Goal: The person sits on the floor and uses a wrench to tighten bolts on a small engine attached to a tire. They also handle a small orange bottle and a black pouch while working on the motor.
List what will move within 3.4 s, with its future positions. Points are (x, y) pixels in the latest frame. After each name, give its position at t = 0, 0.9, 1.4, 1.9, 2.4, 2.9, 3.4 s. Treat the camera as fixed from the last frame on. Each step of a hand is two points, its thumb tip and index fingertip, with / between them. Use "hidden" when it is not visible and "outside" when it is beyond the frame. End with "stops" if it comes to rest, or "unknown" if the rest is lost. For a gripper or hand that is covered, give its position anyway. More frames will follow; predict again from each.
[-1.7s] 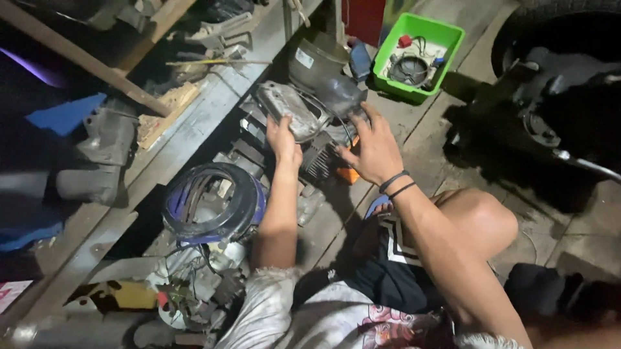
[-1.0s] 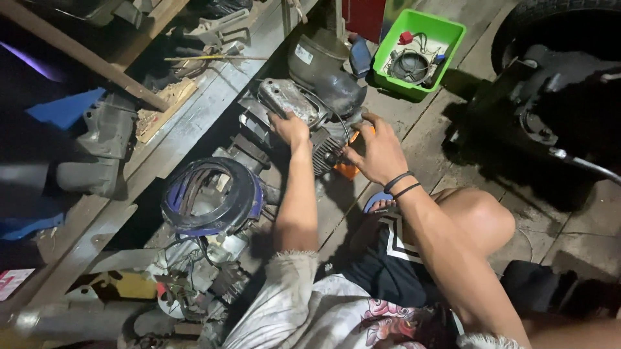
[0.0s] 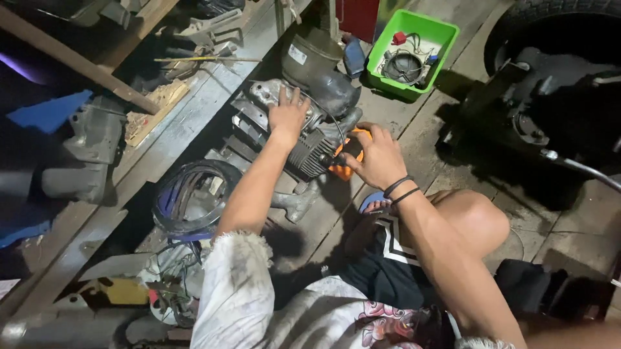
left hand: (296, 111)/(308, 100) (298, 124)/(301, 94) (302, 115)/(260, 87) (297, 112)/(259, 86) (295, 113)/(258, 99) (344, 139)/(339, 117) (522, 158)/(532, 147)
right hand: (346, 157)/(352, 136) (345, 158)/(351, 140) (348, 160)/(353, 143) (353, 158)/(359, 142) (354, 158)/(361, 141) (417, 132)/(430, 111) outside

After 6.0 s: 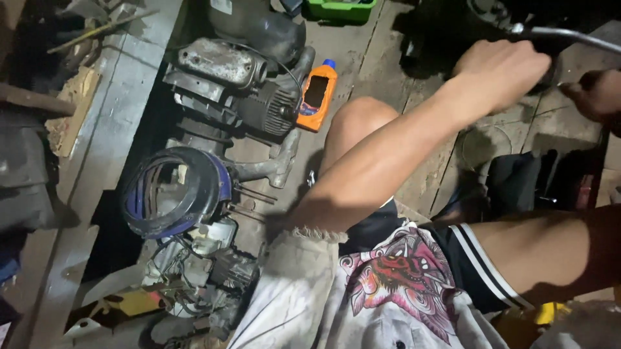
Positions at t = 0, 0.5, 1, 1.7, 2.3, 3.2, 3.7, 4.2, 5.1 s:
small silver wrench: hidden hidden hidden (531, 98) (550, 55) outside outside (516, 7) outside
left hand: (514, 77)/(516, 80) (522, 98)/(520, 103) (548, 88)/(542, 88) (520, 65)/(541, 47) (480, 33)/(501, 14) (453, 41)/(465, 24) (456, 44)/(471, 24) (451, 45)/(464, 26) (457, 28)/(461, 14)

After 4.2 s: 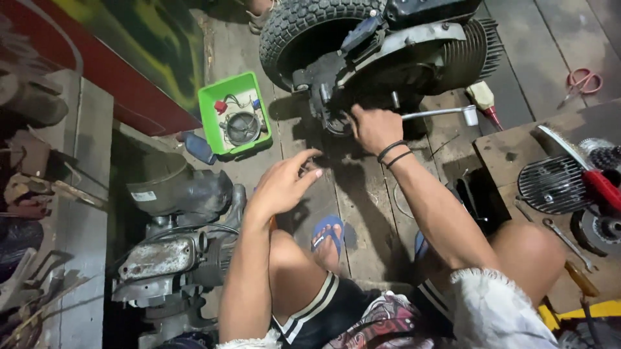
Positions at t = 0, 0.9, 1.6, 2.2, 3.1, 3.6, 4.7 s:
small silver wrench: (346, 115) (337, 116) (333, 91) (325, 91) (340, 87) (340, 85) (323, 88)
left hand: (314, 173)/(317, 153) (314, 154)/(313, 140) (330, 93)/(333, 108) (326, 91)/(330, 103) (336, 92)/(338, 100) (335, 92)/(336, 99) (323, 98)/(323, 104)
right hand: (352, 113)/(362, 112) (343, 125)/(342, 117) (410, 120)/(416, 110) (419, 119)/(424, 112) stops

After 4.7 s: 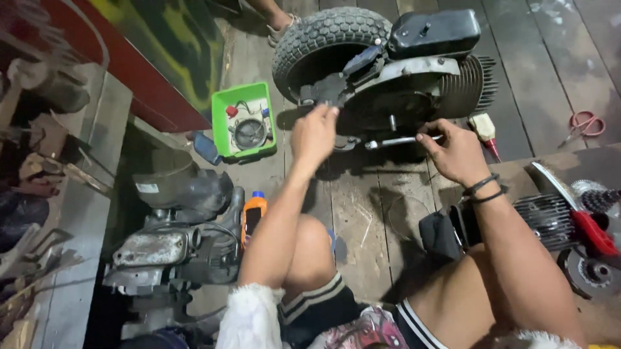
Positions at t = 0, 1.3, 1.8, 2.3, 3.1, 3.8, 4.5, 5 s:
small silver wrench: (332, 107) (323, 115) (321, 112) (324, 111) (329, 110) (345, 106) stops
left hand: (331, 115)/(331, 121) (322, 117)/(319, 123) (319, 117)/(320, 124) (320, 114)/(319, 120) (323, 109)/(319, 115) (340, 105)/(336, 114) (340, 103)/(335, 109) (343, 105)/(341, 112)

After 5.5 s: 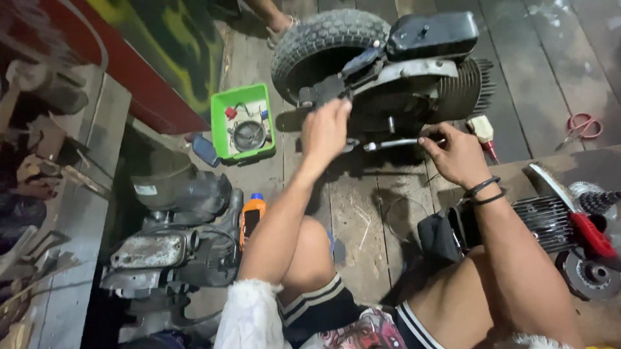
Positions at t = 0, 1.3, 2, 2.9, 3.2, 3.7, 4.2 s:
small silver wrench: (346, 98) (328, 105) (326, 107) (331, 105) (326, 107) (412, 122) (437, 119)
left hand: (342, 102)/(342, 109) (323, 104)/(326, 113) (328, 107)/(332, 114) (336, 116)/(336, 125) (323, 115)/(325, 122) (408, 129)/(410, 120) (375, 75)/(362, 53)
right hand: (424, 140)/(429, 134) (441, 143)/(445, 138) (429, 141)/(433, 136) (425, 142)/(435, 138) (436, 141)/(445, 139) (398, 143)/(396, 139) (421, 130)/(418, 136)

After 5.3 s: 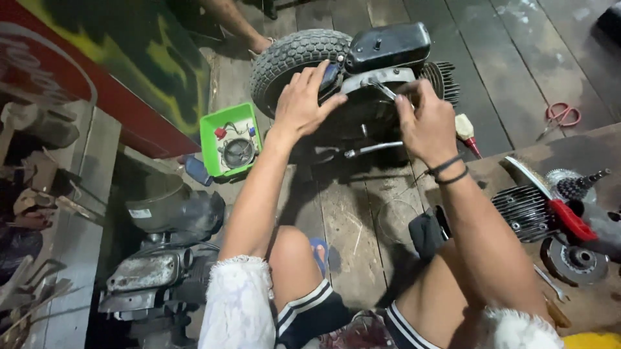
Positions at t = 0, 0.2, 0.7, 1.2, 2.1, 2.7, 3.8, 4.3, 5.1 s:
small silver wrench: (386, 91) (364, 84) (350, 71) (351, 90) (352, 87) (347, 89) (352, 97) (351, 98) (350, 90)
left hand: (340, 95)/(325, 65) (334, 99)/(322, 69) (328, 94)/(315, 74) (327, 93)/(317, 73) (329, 92)/(318, 72) (330, 92)/(320, 73) (334, 97)/(323, 77) stops
right hand: (401, 104)/(406, 96) (383, 89)/(388, 84) (356, 83)/(367, 78) (359, 90)/(368, 88) (362, 86)/(373, 84) (363, 87)/(375, 84) (364, 95)/(371, 93) stops

